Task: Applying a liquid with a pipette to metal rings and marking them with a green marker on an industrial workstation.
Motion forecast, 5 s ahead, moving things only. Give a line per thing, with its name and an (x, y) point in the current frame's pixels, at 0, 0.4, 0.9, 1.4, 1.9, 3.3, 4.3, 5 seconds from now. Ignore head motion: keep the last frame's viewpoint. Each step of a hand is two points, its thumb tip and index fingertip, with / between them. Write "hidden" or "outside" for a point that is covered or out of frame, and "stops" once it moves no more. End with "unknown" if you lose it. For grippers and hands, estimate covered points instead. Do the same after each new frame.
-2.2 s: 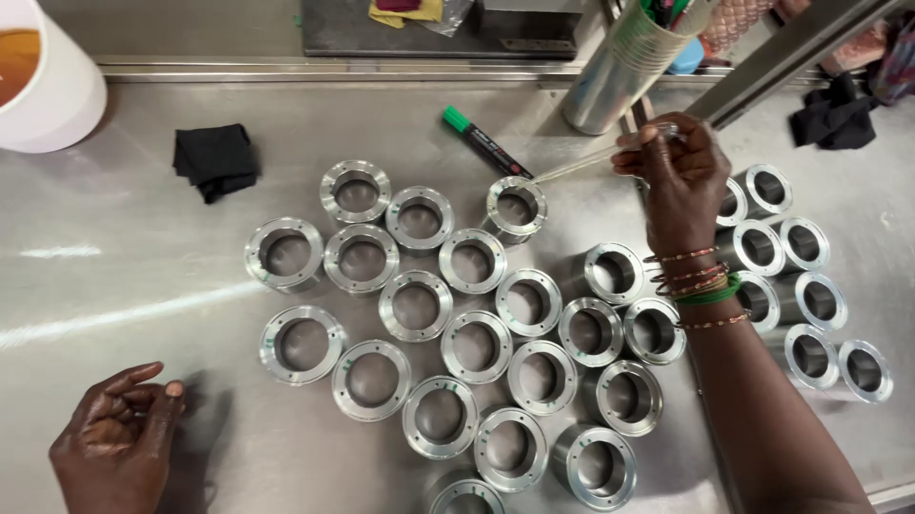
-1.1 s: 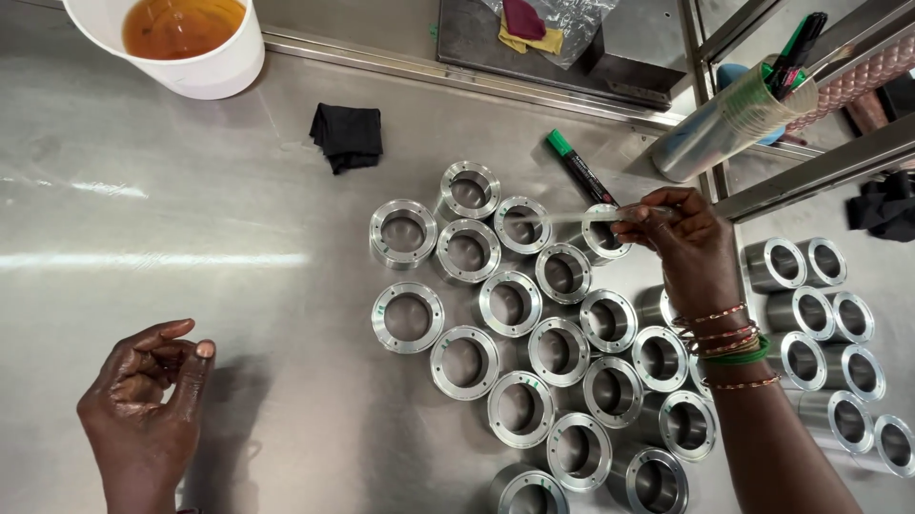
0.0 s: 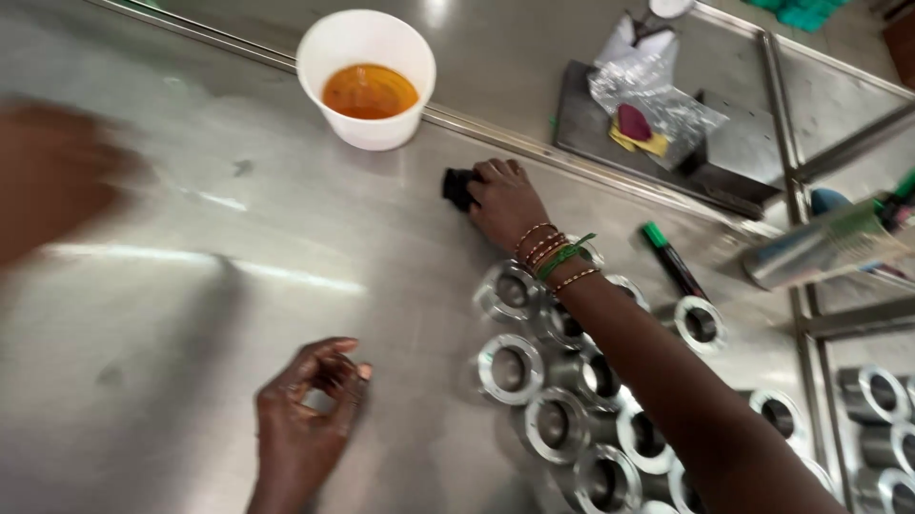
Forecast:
black cloth: (462, 187) (386, 46) (344, 86) (614, 254) (544, 413) (592, 409) (491, 411) (526, 342)
metal ring: (510, 368) (510, 368) (510, 368) (520, 362) (487, 411) hidden hidden hidden
metal ring: (512, 288) (512, 288) (512, 288) (512, 288) (512, 288) (523, 398) (54, 388) (54, 388)
metal ring: (556, 424) (556, 424) (556, 424) (556, 424) (556, 424) (556, 424) (474, 428) (311, 363)
left hand: (364, 372)/(352, 344) (371, 285)/(374, 264) (414, 399)/(404, 374) (507, 385)/(504, 325) (460, 431)/(495, 370) (494, 373)/(467, 350) (454, 426)/(438, 358) (381, 339)/(361, 280)
right hand: (469, 212)/(468, 183) (436, 26)/(428, 30) (364, 79)/(363, 58) (627, 227)/(610, 210) (491, 355)/(462, 345) (519, 342)/(485, 342) (440, 350)/(415, 346) (490, 298)/(479, 284)

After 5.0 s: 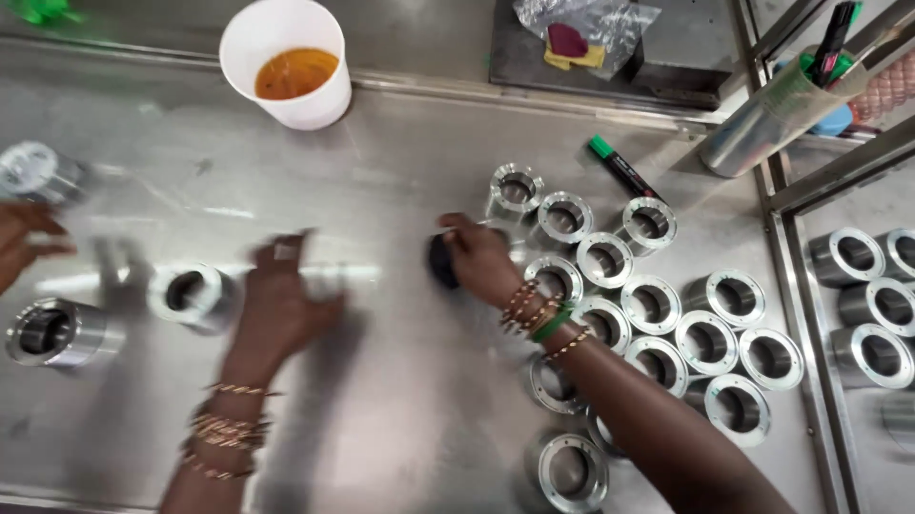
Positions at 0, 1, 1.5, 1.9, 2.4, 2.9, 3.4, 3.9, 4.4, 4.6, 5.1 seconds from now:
black cloth: (445, 258) (474, 228) (411, 261) (434, 307) (525, 274) (435, 290) (461, 287) (458, 270) (460, 314) (469, 287) (468, 270)
metal ring: (499, 241) (375, 281) (227, 211) (227, 211) (227, 211) (227, 211) (227, 211) (227, 211) hidden hidden hidden
metal ring: (516, 188) (516, 188) (387, 290) (409, 305) (281, 319) (153, 315) stops
metal ring: (552, 283) (552, 283) (552, 283) (552, 283) (556, 289) (413, 305) (397, 315) (226, 292) stops
metal ring: (565, 217) (565, 217) (565, 217) (565, 217) (565, 217) (565, 217) (565, 217) (415, 300) (445, 323) (416, 292) (184, 222)
metal ring: (605, 258) (605, 258) (605, 258) (605, 258) (605, 258) (605, 258) (605, 258) (605, 258) (605, 258) (605, 258) (442, 281)
left hand: (343, 282)/(313, 229) (381, 302)/(354, 262) (406, 326)/(369, 254) (433, 333)/(394, 297) (300, 354)/(267, 297) (413, 342)/(406, 270) (421, 343)/(389, 285) (443, 330)/(406, 256) (422, 297)/(399, 299) (438, 308)/(407, 265) (447, 322)/(424, 254)
right hand: (449, 234)/(440, 222) (507, 213)/(480, 208) (422, 243)/(406, 228) (421, 271)/(397, 272) (532, 246)/(518, 233) (454, 267)/(439, 250) (488, 257)/(462, 245) (460, 257)/(441, 243) (443, 276)/(414, 283) (493, 262)/(468, 249) (474, 254)/(452, 243)

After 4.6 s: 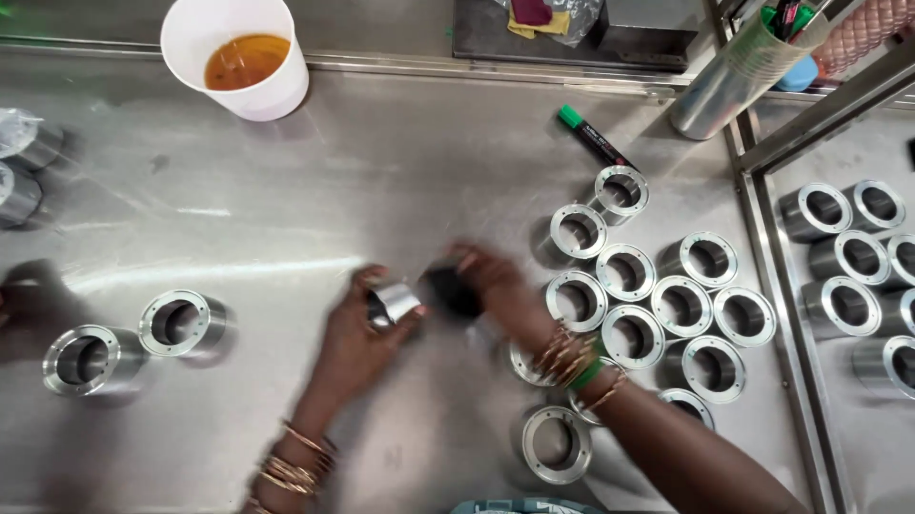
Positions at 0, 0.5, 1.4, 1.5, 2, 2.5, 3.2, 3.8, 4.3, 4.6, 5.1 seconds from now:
black cloth: (452, 290) (449, 273) (548, 292) (510, 297) (445, 300) (435, 315) (451, 331) (484, 308) (481, 315) (460, 322) (517, 273)
metal ring: (392, 304) (145, 250) (145, 250) (145, 250) (145, 250) (145, 250) hidden hidden hidden hidden hidden
metal ring: (578, 231) (421, 289) (318, 287) (261, 285) (272, 252) stops
metal ring: (573, 300) (573, 300) (579, 313) (550, 308) (425, 289) (363, 337) (249, 366) stops
metal ring: (535, 358) (535, 358) (535, 358) (535, 358) (535, 358) (535, 358) (450, 307) (416, 312) (284, 315) stops
metal ring: (625, 271) (625, 271) (625, 271) (625, 271) (625, 271) (625, 271) (625, 271) (625, 271) (490, 314) (473, 303) (452, 305)
left hand: (420, 316)/(386, 274) (432, 328)/(404, 260) (333, 314)/(296, 261) (350, 298)/(317, 231) (414, 338)/(411, 269) (411, 354)/(386, 305) (430, 362)/(434, 308) (450, 340)/(420, 298) (482, 361)/(463, 277) (446, 351)/(453, 297) (460, 330)/(425, 280)
right hand: (475, 263)/(449, 251) (454, 257)/(430, 247) (553, 267)/(535, 258) (517, 268)/(506, 256) (441, 262)/(427, 250) (446, 298)/(428, 289) (440, 300)/(422, 288) (500, 286)/(480, 272) (502, 286)/(483, 277) (458, 284)/(434, 281) (535, 269)/(522, 253)

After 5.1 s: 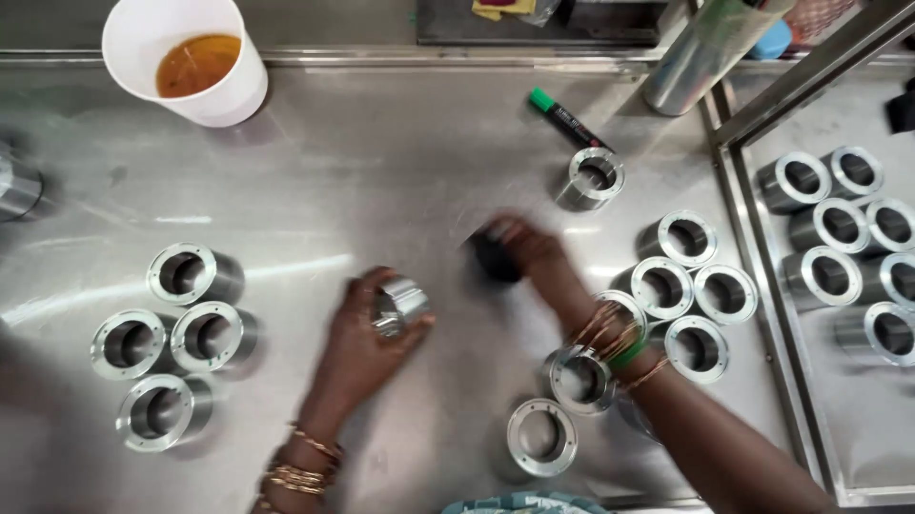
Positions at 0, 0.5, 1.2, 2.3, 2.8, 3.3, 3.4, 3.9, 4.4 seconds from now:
black cloth: (493, 254) (444, 275) (449, 320) (483, 298) (528, 318) (481, 262) (473, 284) (548, 250) (641, 245)
metal ring: (400, 306) (243, 229) stops
metal ring: (595, 174) (426, 296) (409, 320) (274, 285) stops
metal ring: (616, 317) (616, 317) (616, 317) (452, 296) (299, 207) stops
metal ring: (580, 378) (580, 378) (580, 378) (580, 378) (563, 347) (446, 272) (453, 289) (414, 278) (319, 229)
left hand: (431, 319)/(392, 267) (452, 323)/(401, 233) (455, 350)/(420, 291) (451, 278)/(409, 252) (421, 286)/(399, 210) (446, 305)/(443, 241) (453, 317)/(464, 259) (454, 298)/(417, 241) (345, 247)/(308, 202)
right hand: (512, 249)/(498, 233) (460, 246)/(437, 235) (447, 289)/(426, 283) (471, 259)/(441, 263) (544, 304)/(522, 292) (496, 242)/(484, 227) (470, 251)/(444, 245) (567, 237)/(551, 218) (663, 230)/(648, 206)

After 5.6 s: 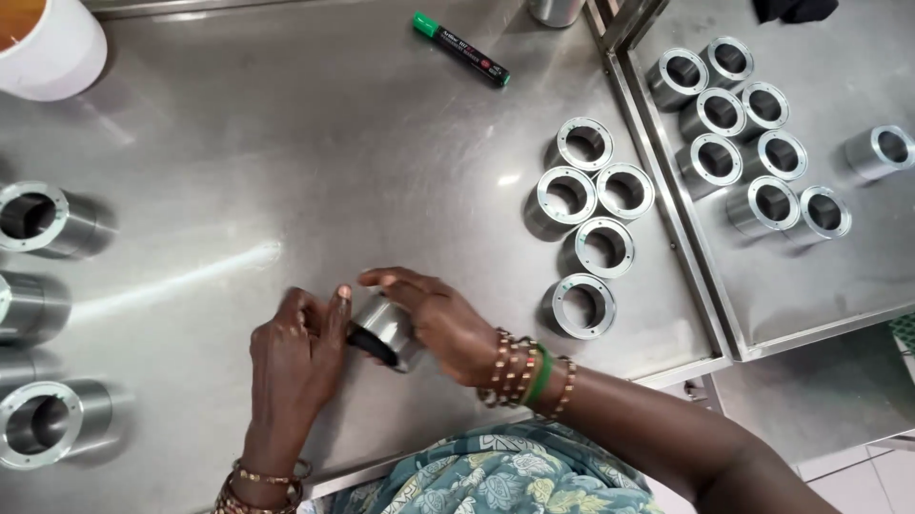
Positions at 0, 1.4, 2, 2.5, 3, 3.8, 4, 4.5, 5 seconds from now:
black cloth: (372, 344) (396, 334) (403, 283) (424, 288) (558, 174) (358, 297) (367, 299) (537, 217) (396, 266)
metal ring: (385, 328) hidden hidden outside stops
metal ring: (583, 304) (439, 307) (35, 254) stops
metal ring: (565, 196) (565, 196) (415, 245) (395, 289) (214, 317) (79, 326) stops
metal ring: (583, 144) (583, 144) (583, 144) (583, 144) (595, 187) (367, 282) (384, 289) (123, 239) (123, 239)
metal ring: (623, 190) (623, 190) (623, 190) (623, 190) (623, 190) (623, 190) (623, 190) (576, 231) (360, 278)
left hand: (352, 298)/(326, 322) (425, 306)/(393, 273) (411, 301)/(368, 211) (396, 288)/(369, 256) (242, 341)/(181, 279) (387, 298)/(355, 254) (398, 285)/(360, 263) (321, 257)/(269, 179) (360, 332)/(350, 257)
right hand: (384, 287)/(355, 291) (428, 274)/(401, 271) (429, 246)/(410, 225) (408, 243)/(382, 242) (575, 146)/(555, 118) (379, 247)/(351, 247) (393, 245)/(368, 244) (558, 187)/(546, 169) (397, 246)/(376, 225)

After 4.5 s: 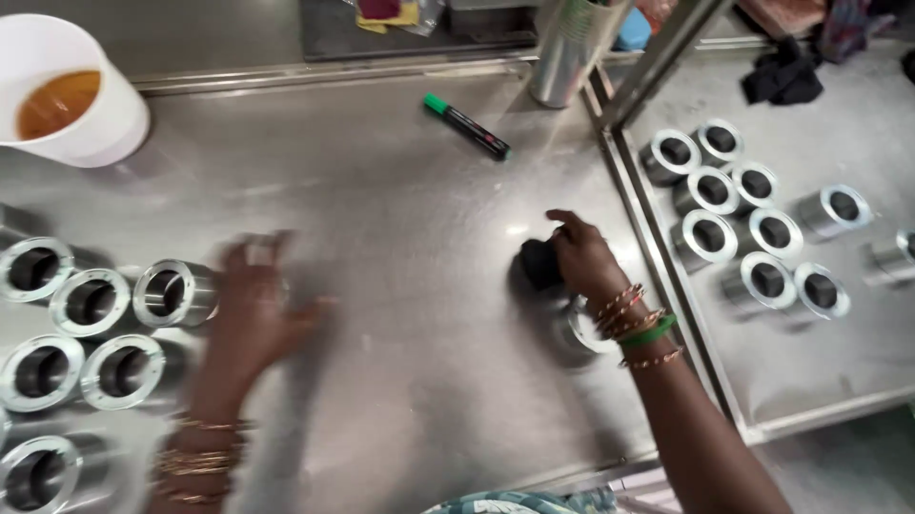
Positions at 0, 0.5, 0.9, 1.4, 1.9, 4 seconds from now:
black cloth: (539, 264) (402, 311) (423, 335) (518, 324) (424, 321) (375, 113)
metal ring: (575, 278) (362, 325) (388, 349) (181, 357) (181, 357) hidden
metal ring: (589, 327) (589, 327) (589, 327) (546, 339) (379, 338) (133, 292)
left hand: (331, 303)/(287, 231) (364, 376)/(357, 304) (412, 355)/(370, 314) (390, 349)/(350, 277) (389, 367)/(395, 312) (181, 312)/(141, 277)
right hand: (557, 237)/(545, 220) (402, 292)/(384, 272) (403, 300)/(377, 300) (532, 302)/(509, 289) (408, 289)/(378, 289) (713, 243)/(722, 203)

